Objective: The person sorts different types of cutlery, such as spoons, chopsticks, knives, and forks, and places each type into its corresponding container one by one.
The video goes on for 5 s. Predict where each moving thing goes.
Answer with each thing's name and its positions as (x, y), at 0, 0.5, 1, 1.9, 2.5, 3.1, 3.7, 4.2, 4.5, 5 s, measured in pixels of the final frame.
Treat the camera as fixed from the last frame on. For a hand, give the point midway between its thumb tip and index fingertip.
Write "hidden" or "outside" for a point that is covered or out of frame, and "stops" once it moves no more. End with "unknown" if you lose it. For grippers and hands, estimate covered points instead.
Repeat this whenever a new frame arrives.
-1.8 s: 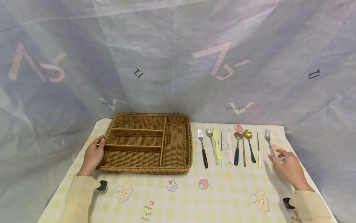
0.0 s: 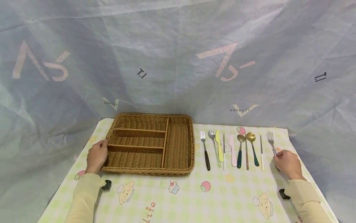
all-silver fork: (274, 150) (273, 150) (270, 151) (246, 140) (219, 133) (191, 128) (171, 125) (158, 125) (152, 123) (144, 123)
right hand: (279, 158) (277, 159) (276, 161) (250, 147) (223, 138) (199, 135) (180, 129) (170, 126) (163, 123) (154, 121)

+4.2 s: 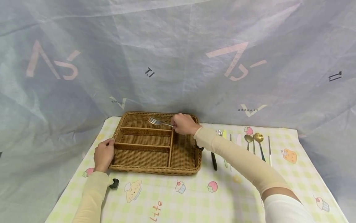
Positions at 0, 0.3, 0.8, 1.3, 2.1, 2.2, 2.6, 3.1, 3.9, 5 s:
all-silver fork: (165, 124) (158, 123) (151, 123) (148, 125) (148, 127) stops
right hand: (177, 126) (170, 122) (161, 120) (156, 122) (156, 125) (156, 125) (159, 124) (180, 133) (240, 161) (272, 158)

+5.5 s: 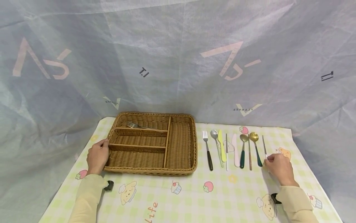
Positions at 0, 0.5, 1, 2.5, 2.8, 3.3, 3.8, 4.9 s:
metal chopstick with white handle: (266, 153) (266, 153) (266, 153) (220, 143) (205, 144) (177, 151) (158, 154) (137, 159)
right hand: (268, 161) (270, 161) (270, 161) (228, 154) (215, 151) (190, 156) (171, 157) (150, 156)

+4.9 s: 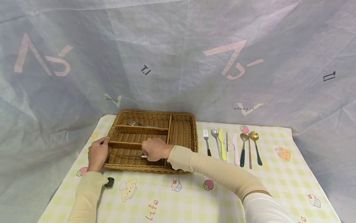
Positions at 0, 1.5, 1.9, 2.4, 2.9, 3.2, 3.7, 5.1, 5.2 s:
right hand: (151, 154) (151, 160) (153, 158) (164, 159) (176, 160) (183, 163) (202, 165) (260, 164) (260, 163)

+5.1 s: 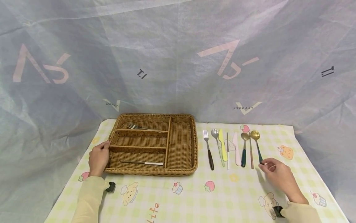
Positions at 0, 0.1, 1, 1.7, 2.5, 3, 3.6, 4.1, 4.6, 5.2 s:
bright gold spoon with green handle: (258, 147) (258, 147) (257, 147) (258, 147) (257, 148) (259, 149) (259, 150) (261, 153) (262, 155) (264, 158)
right hand: (262, 164) (261, 163) (260, 154) (262, 155) (260, 159) (263, 161) (265, 161) (267, 164) (270, 166) (273, 170)

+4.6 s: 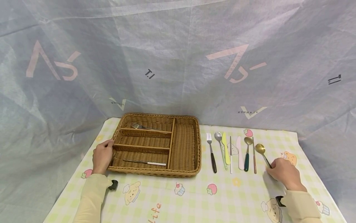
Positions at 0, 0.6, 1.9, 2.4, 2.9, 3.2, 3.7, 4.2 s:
bright gold spoon with green handle: (266, 160) (269, 162) (270, 163) (266, 158) (260, 152) (256, 149) (245, 144) (229, 139)
right hand: (273, 171) (276, 175) (276, 177) (273, 172) (268, 164) (263, 161) (252, 157) (238, 150)

